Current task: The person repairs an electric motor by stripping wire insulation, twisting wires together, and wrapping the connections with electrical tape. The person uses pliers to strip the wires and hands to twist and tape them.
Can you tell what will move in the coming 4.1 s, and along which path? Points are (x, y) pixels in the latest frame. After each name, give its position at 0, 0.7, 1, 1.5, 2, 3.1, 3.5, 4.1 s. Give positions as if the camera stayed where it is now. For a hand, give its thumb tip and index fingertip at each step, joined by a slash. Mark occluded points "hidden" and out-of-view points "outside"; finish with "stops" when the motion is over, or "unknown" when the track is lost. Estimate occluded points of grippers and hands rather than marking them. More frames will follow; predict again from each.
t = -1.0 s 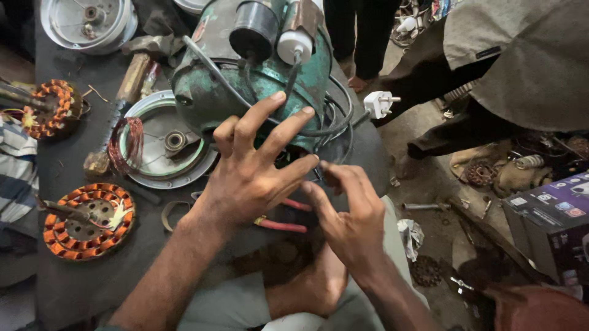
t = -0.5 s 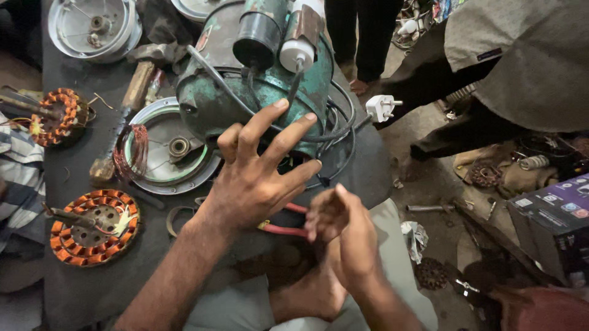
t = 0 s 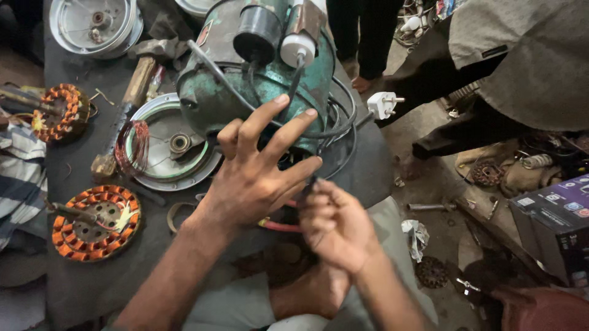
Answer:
thin motor lead wires: (315, 176) (319, 175) (314, 171) (298, 169) (298, 169) (300, 170) stops
left hand: (310, 178)/(312, 163) (304, 173)/(312, 159) (303, 175)/(310, 159) (275, 207)/(275, 192) (273, 201)/(279, 199) (280, 178)/(292, 174) (283, 176)/(296, 170) (285, 172)/(287, 172)
right hand: (323, 178)/(312, 191) (333, 180)/(320, 194) (330, 180)/(320, 190) (341, 218)/(329, 237) (333, 246)/(323, 246) (299, 185)/(295, 179) (303, 183)/(299, 175) (297, 182)/(294, 178)

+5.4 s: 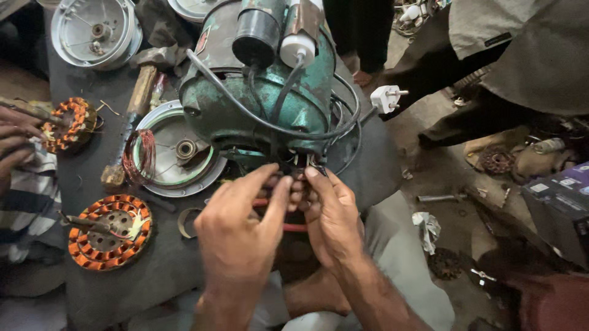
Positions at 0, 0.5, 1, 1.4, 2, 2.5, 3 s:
thin motor lead wires: (307, 164) (313, 166) (313, 167) (319, 170) (319, 170) (320, 169) (310, 170)
left hand: (286, 184)/(273, 168) (296, 186)/(303, 165) (294, 187)/(304, 163) (302, 182)/(313, 160) (306, 185)/(315, 168) (303, 170)/(308, 163) (257, 200)/(276, 187)
right hand: (314, 174)/(304, 176) (313, 178)/(299, 176) (316, 177)/(303, 179) (319, 175)/(308, 176) (315, 180)/(314, 179) (315, 197)/(326, 183) (304, 200)/(318, 180)

